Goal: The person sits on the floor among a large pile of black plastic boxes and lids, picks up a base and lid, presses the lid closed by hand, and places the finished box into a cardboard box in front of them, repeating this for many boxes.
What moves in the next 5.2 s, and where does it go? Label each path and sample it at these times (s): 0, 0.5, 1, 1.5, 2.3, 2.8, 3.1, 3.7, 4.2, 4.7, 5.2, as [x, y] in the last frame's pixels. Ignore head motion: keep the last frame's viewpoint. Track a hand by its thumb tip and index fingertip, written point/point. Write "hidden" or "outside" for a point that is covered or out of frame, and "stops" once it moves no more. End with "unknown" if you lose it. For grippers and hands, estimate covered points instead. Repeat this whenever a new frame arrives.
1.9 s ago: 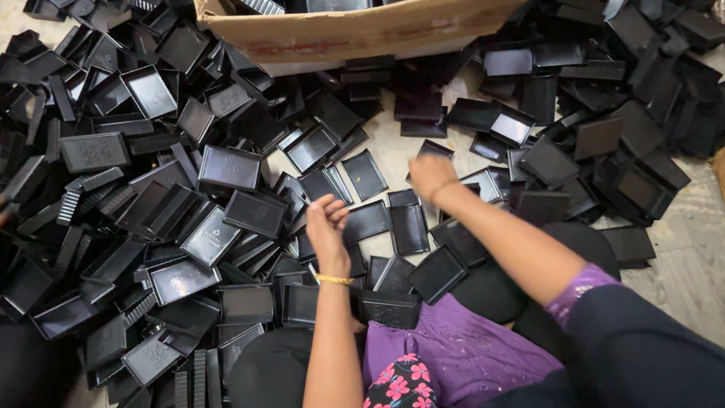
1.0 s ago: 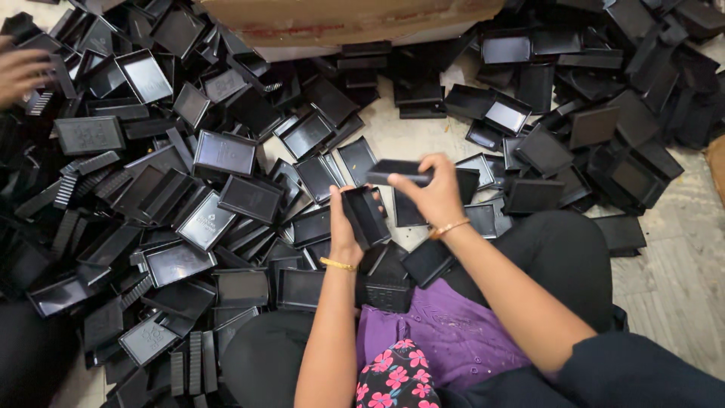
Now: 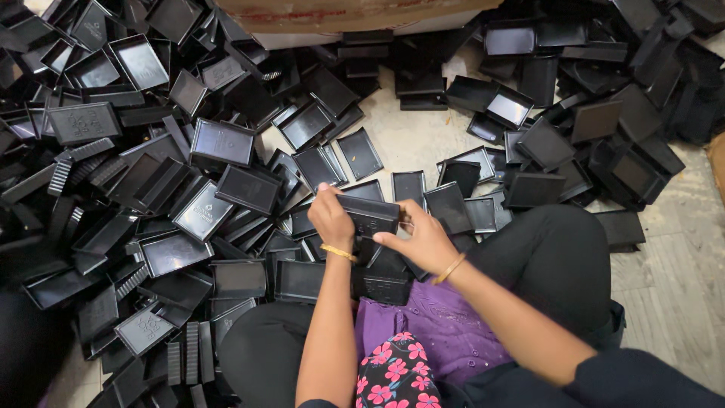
black plastic box base: hidden hidden hidden hidden [319, 197] [329, 204] [362, 210] [360, 207] [362, 207] [355, 208] hidden
black plastic lid: hidden hidden hidden hidden hidden [411, 185] [400, 171] [377, 191] [372, 198] [354, 195] hidden
black plastic tray with yellow speck: [360, 153] [360, 153] [412, 133] [381, 130] stops
left hand: [323, 185]/[340, 195] [207, 122]/[189, 127] [351, 224]/[348, 203] [275, 147]/[250, 130] [301, 173]/[305, 159] [287, 174]/[316, 167] [330, 172]/[356, 170] [334, 170]/[368, 160] [333, 169]/[365, 160] [297, 178]/[326, 185] [361, 196]/[355, 186]
right hand: [385, 233]/[393, 210] [452, 57]/[427, 42] [429, 204]/[431, 177] [441, 212]/[428, 181] [465, 167]/[456, 156] [417, 222]/[401, 188] [430, 195]/[420, 178] [378, 219]/[392, 182] [377, 226]/[381, 196] [366, 222]/[380, 203] [392, 183]/[415, 154]

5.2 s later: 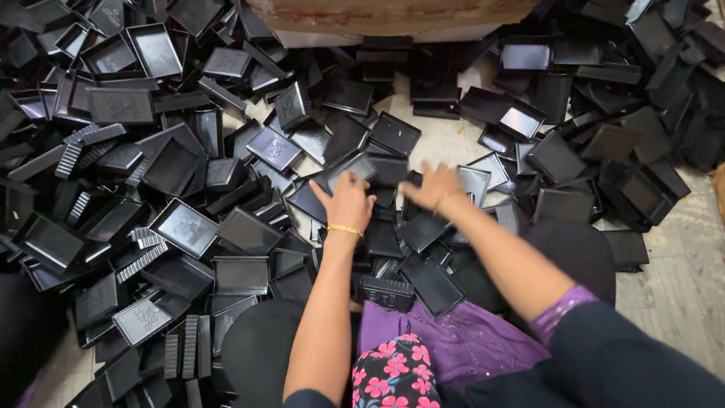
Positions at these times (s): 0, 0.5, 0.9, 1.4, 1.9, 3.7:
black plastic box base: [349, 173] [378, 185] [363, 198] [364, 216] hidden hidden
black plastic lid: hidden [399, 172] [379, 187] [367, 203] [407, 1] hidden
left hand: [368, 198]/[363, 187] [360, 179]/[357, 159] [334, 170]/[362, 157] [319, 171]/[345, 186] [304, 171]/[320, 166] outside
right hand: [400, 187]/[423, 160] [422, 188]/[425, 188] [384, 216]/[394, 189] [381, 228]/[386, 208] [443, 57]/[438, 33] [421, 179]/[419, 134]

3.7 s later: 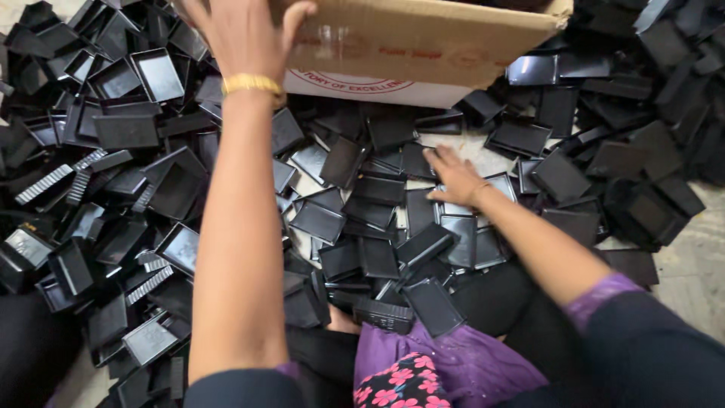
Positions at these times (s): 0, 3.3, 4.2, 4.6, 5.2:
large cardboard box: [379, 48] [362, 73] [357, 142] stops
left hand: [310, 8]/outside [380, 29]/[368, 23] [349, 247]/[356, 239] [349, 244]/[349, 231] [323, 228]/[323, 215]
right hand: [428, 193]/[425, 147] [401, 244]/[381, 228] [412, 235]/[413, 203] [388, 246]/[389, 215] [405, 229]/[410, 197]

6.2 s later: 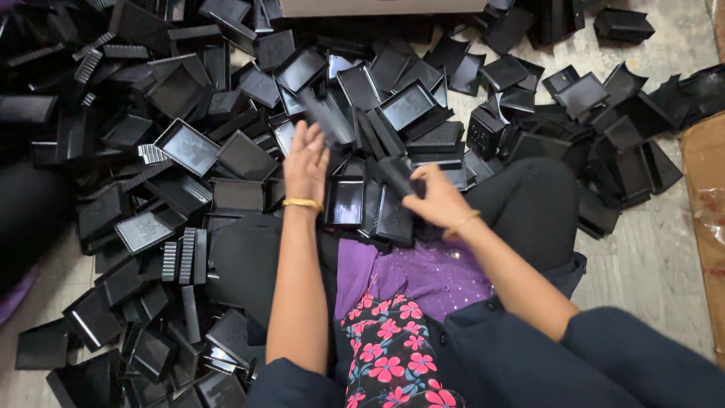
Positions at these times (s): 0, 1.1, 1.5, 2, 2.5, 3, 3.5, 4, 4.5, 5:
black plastic box base: [346, 202] [339, 172] [350, 174] [343, 186] [331, 176] hidden hidden hidden hidden hidden
black plastic lid: [399, 179] [386, 172] [381, 168] [355, 185] [333, 167] hidden hidden hidden hidden hidden
black plastic box base: hidden hidden hidden hidden hidden hidden [336, 167] [347, 181] [348, 180] [340, 195]
black plastic lid: hidden hidden hidden hidden hidden hidden [383, 140] [372, 171] [362, 172] [343, 184]
left hand: [315, 145]/[305, 119] [322, 146]/[329, 145] [312, 144]/[341, 134] [323, 148]/[352, 153] [281, 155]/[311, 156] [311, 145]/[334, 145] [328, 156]/[309, 144] [317, 148]/[341, 143] [321, 149]/[351, 143] [296, 156]/[322, 172]

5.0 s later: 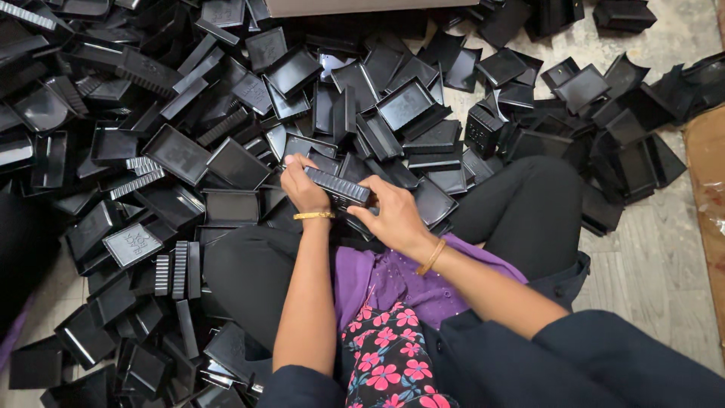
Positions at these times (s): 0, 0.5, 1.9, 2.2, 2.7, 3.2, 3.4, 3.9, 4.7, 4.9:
black plastic box base: hidden [359, 177] [335, 178] [343, 179] [355, 208] [331, 150] hidden hidden hidden hidden
black plastic lid: hidden hidden [347, 171] [352, 168] [362, 196] [334, 141] hidden hidden hidden hidden
left hand: [287, 157]/[316, 172] [379, 194]/[369, 176] [301, 147]/[331, 133] [311, 147]/[340, 141] [316, 147]/[343, 175] [296, 149]/[311, 154] [324, 162]/[309, 151] [328, 170]/[316, 151] [305, 147]/[332, 132] [305, 150]/[330, 133]
right hand: [350, 211]/[361, 187] [420, 103]/[422, 90] [350, 203]/[355, 163] [371, 190]/[359, 168] [385, 205]/[365, 198] [355, 145]/[371, 128] outside/[403, 5] [416, 160]/[397, 137] [343, 189]/[358, 138] [337, 199]/[349, 148]

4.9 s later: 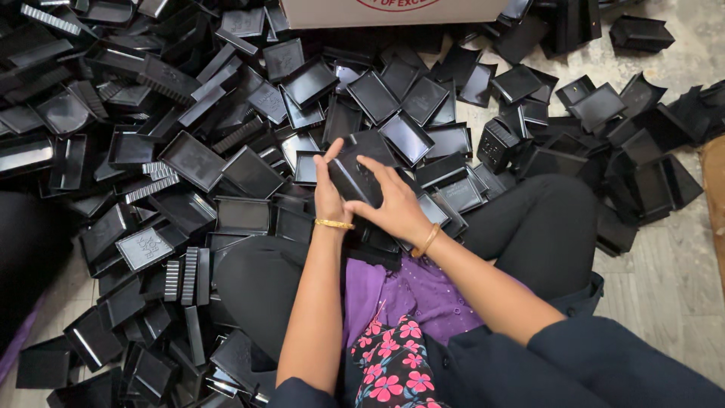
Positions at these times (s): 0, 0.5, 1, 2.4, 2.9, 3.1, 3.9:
black plastic box base: [347, 179] [356, 203] hidden hidden hidden hidden hidden
black plastic lid: [365, 165] [358, 189] hidden hidden hidden hidden hidden
black plastic box base: hidden hidden hidden [360, 186] [358, 202] [355, 199] hidden
black plastic lid: hidden hidden hidden [371, 164] [362, 187] [358, 186] hidden
left hand: [316, 158]/[342, 142] [315, 159]/[333, 169] [321, 154]/[338, 156] [345, 158]/[372, 149] [324, 163]/[340, 168] [319, 163]/[336, 168] [341, 162]/[335, 155]
right hand: [348, 209]/[361, 158] [370, 214]/[373, 186] [465, 3]/outside [371, 188]/[393, 142] [367, 219]/[371, 201] [366, 217]/[378, 195] [481, 171]/[496, 128]

